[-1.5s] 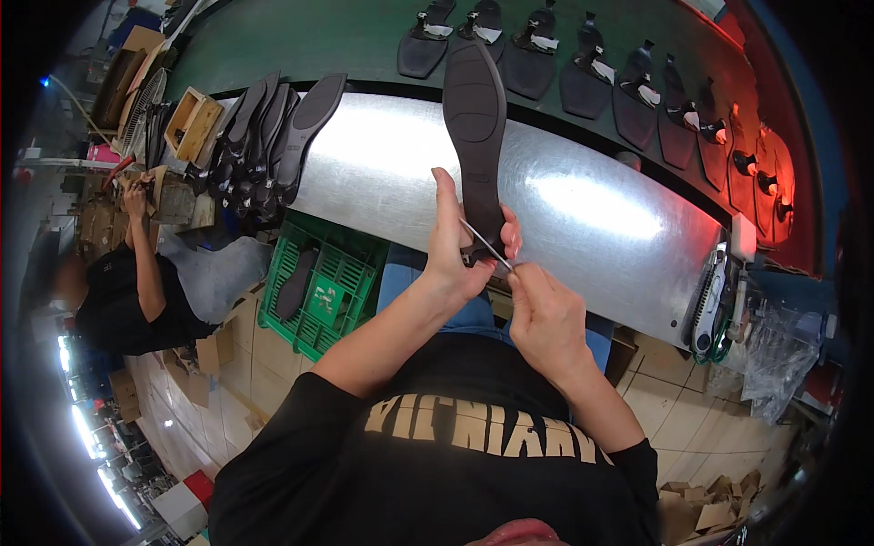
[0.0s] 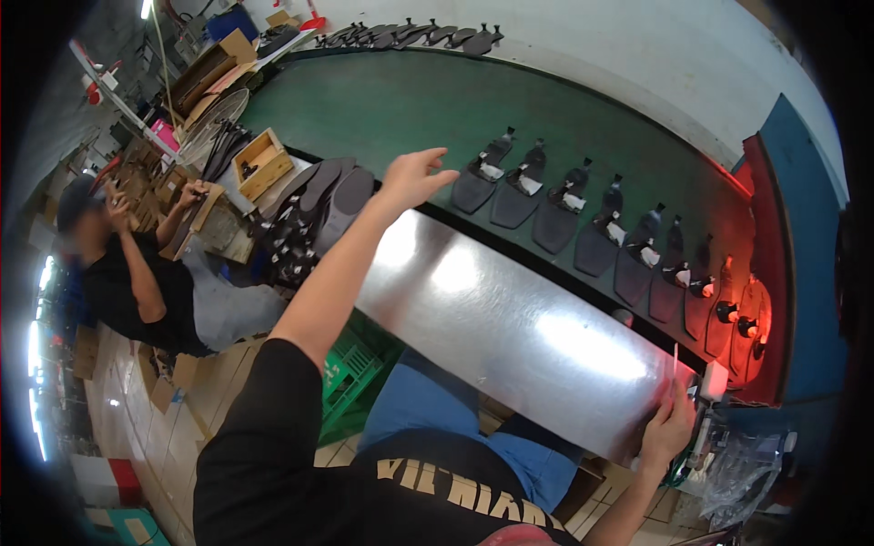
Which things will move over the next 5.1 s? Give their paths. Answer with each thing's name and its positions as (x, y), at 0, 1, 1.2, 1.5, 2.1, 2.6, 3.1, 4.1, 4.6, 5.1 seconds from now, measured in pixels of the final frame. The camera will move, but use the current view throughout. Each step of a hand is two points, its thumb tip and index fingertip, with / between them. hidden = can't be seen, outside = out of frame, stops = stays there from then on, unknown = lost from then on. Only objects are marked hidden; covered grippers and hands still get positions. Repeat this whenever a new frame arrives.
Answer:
black shoe sole with heel: (481, 175) (519, 231) (539, 391) (545, 397) (526, 406) (524, 406) (529, 410) (531, 416) (521, 409) (520, 414)
thin metal awl with brown handle: (673, 382) (671, 413) stops
left hand: (450, 174)/(439, 153) (501, 225)/(501, 209) (509, 374)/(524, 354) (498, 384)/(512, 364) (499, 394)/(513, 368) (498, 397)/(513, 372) (498, 401)/(516, 376) (495, 405)/(529, 386) (499, 399)/(529, 380) (500, 395)/(527, 380)
right hand: (670, 400)/(680, 380) (612, 398)/(614, 381) (579, 408)/(584, 355) (538, 424)/(572, 412) (525, 432)/(540, 404) (526, 429)/(539, 401) (532, 428)/(540, 399) (529, 428)/(540, 397) (524, 424)/(525, 412) (510, 432)/(520, 416)

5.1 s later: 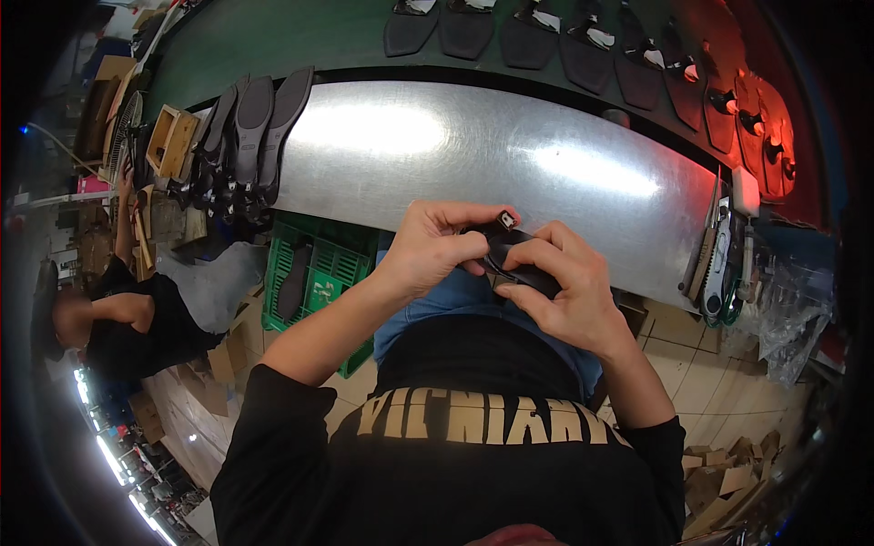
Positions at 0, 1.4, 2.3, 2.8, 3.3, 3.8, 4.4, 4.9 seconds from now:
black shoe sole with heel: (516, 262) (503, 270) (516, 163) (562, 132) (569, 152) (533, 172) (514, 219) (547, 149)
thin metal awl with brown handle: (709, 229) (709, 229) (713, 216) (583, 230) (506, 262) (534, 230) (495, 252) (443, 305)
left hand: (481, 244)/(511, 215) (498, 256)/(496, 258) (429, 195)/(453, 181) (469, 171)/(487, 178) (478, 173)/(494, 185) (441, 159)/(470, 182) (334, 166)/(446, 197) (369, 128)/(447, 158)
right hand: (511, 288)/(515, 264) (517, 273)/(526, 260) (697, 233)/(711, 226) (589, 258)/(582, 211) (521, 275)/(532, 204) (538, 250)/(519, 210) (517, 269)/(497, 239) (497, 289)/(483, 279)

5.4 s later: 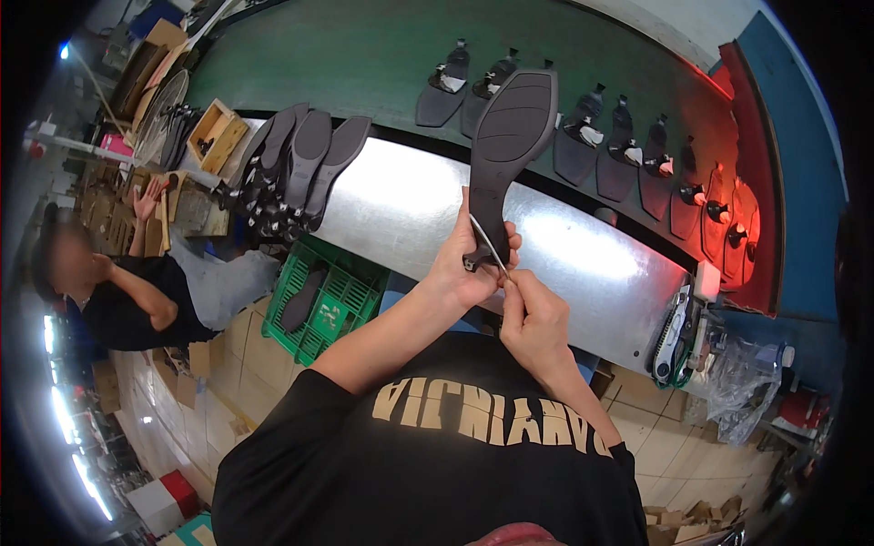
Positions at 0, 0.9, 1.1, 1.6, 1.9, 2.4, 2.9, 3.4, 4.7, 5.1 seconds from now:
black shoe sole with heel: (501, 157) (380, 152) (408, 141) (408, 141) (408, 141) (408, 141) (408, 141) (408, 141) hidden hidden
black shoe sole with heel: (444, 89) (444, 89) (444, 89) (444, 83) (493, 53) (552, 253) (544, 278) (546, 281) (551, 302) (547, 297)
thin metal awl with brown handle: (503, 268) (654, 278) (661, 276) (678, 284) (677, 296) stops
left hand: (456, 189)/(496, 219) (362, 155)/(348, 137) (428, 78)/(414, 66) (447, 80)/(443, 69) (484, 56)/(479, 41) (499, 243)/(509, 219) (505, 266)/(516, 235) (508, 274)/(523, 242) (482, 287)/(520, 264) (490, 281)/(526, 250)
right hand: (510, 287)/(510, 283) (647, 300)/(658, 276) (651, 301)/(668, 271) (661, 310)/(675, 284) (614, 268)/(618, 248) (553, 294)/(583, 279) (536, 303)/(550, 266) (538, 302)/(548, 267) (541, 315)/(547, 276) (542, 304)/(547, 271)

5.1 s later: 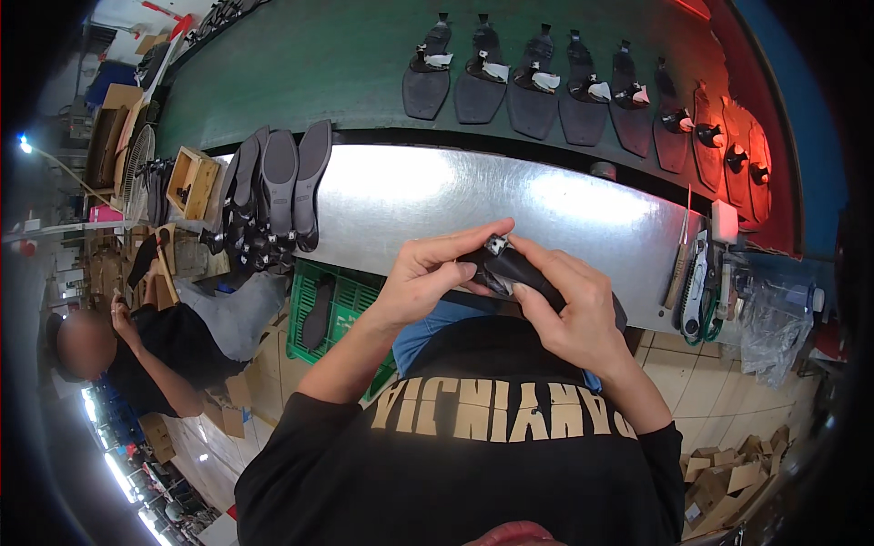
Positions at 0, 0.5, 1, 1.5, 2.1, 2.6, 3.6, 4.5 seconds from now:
black shoe sole with heel: (527, 277) (517, 274) (517, 287) (523, 279) (520, 297) (526, 320) (535, 189) (544, 230)
thin metal awl with brown handle: (681, 248) (681, 248) (681, 248) (681, 248) (681, 248) (681, 248) (504, 285) (519, 267)
left hand: (466, 270)/(497, 229) (475, 268)/(501, 226) (479, 266)/(508, 236) (473, 243)/(496, 213) (494, 276)/(511, 271) (502, 287)/(510, 290) (474, 226)/(488, 234) (392, 217)/(469, 242)
right hand: (525, 286)/(521, 249) (519, 286)/(512, 273) (508, 310)/(510, 284) (510, 304)/(514, 282) (520, 295)/(528, 279) (525, 302)/(528, 296) (516, 292)/(514, 245) (527, 279)/(507, 265)

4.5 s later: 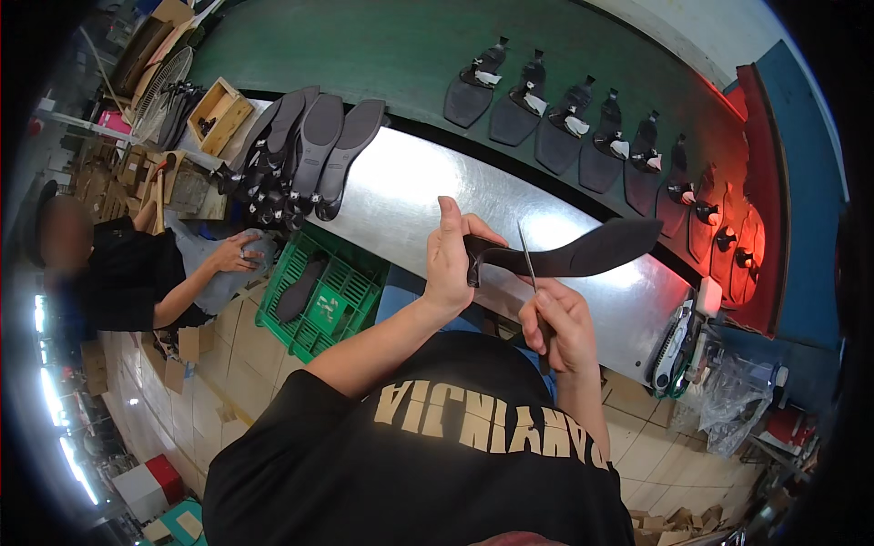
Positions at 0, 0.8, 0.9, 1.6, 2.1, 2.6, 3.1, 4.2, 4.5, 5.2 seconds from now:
black shoe sole with heel: (563, 255) (558, 217) (511, 147) (477, 175) (319, 118) (335, 131) stops
black shoe sole with heel: (474, 89) (474, 89) (474, 89) (474, 89) (474, 89) (474, 89) (480, 76) (526, 222) (571, 303) (552, 300)
thin metal awl with brown handle: (534, 283) (498, 305) (521, 282) (484, 304) (651, 272) (669, 291) (680, 321) stops
left hand: (436, 203)/(494, 248) (434, 175)/(468, 216) (445, 181)/(477, 217) (447, 185)/(493, 227) (306, 131)/(301, 131) (467, 72)/(456, 55) (480, 74)/(476, 59) (509, 212)/(514, 182) (536, 289)/(554, 265) (510, 277)/(526, 249)
right hand: (535, 296)/(518, 280) (510, 320)/(505, 312) (525, 301)/(521, 294) (486, 318)/(490, 318) (651, 294)/(653, 275) (663, 307)/(674, 288) (671, 325)/(669, 287) (671, 487)/(663, 442) (634, 309)/(637, 255) (548, 329)/(572, 285)

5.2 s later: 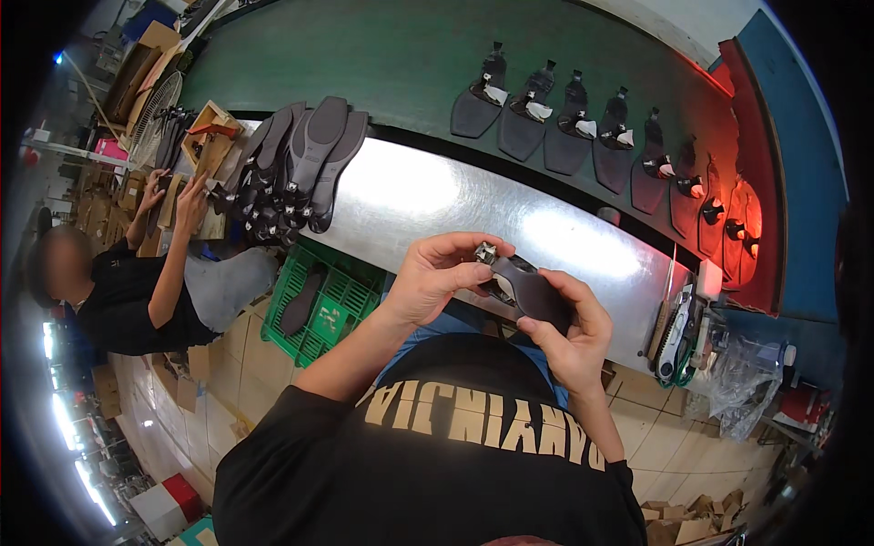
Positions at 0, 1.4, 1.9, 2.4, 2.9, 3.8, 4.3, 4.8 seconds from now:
black shoe sole with heel: (530, 292) (531, 298) (532, 310) (531, 308) (530, 309) (513, 298) (515, 300) (519, 310)
left hand: (482, 272)/(497, 244) (486, 288)/(504, 257) (475, 297)/(498, 273) (466, 296)/(495, 269) (470, 299)/(507, 271) (479, 295)/(506, 261) (484, 286)/(511, 258) (482, 287)/(506, 274)
right hand: (523, 321)/(544, 275) (528, 313)/(537, 280) (524, 330)/(533, 280) (530, 328)/(538, 286) (529, 322)/(534, 283) (515, 323)/(512, 306) (508, 321)/(515, 306) (524, 316)/(530, 293)

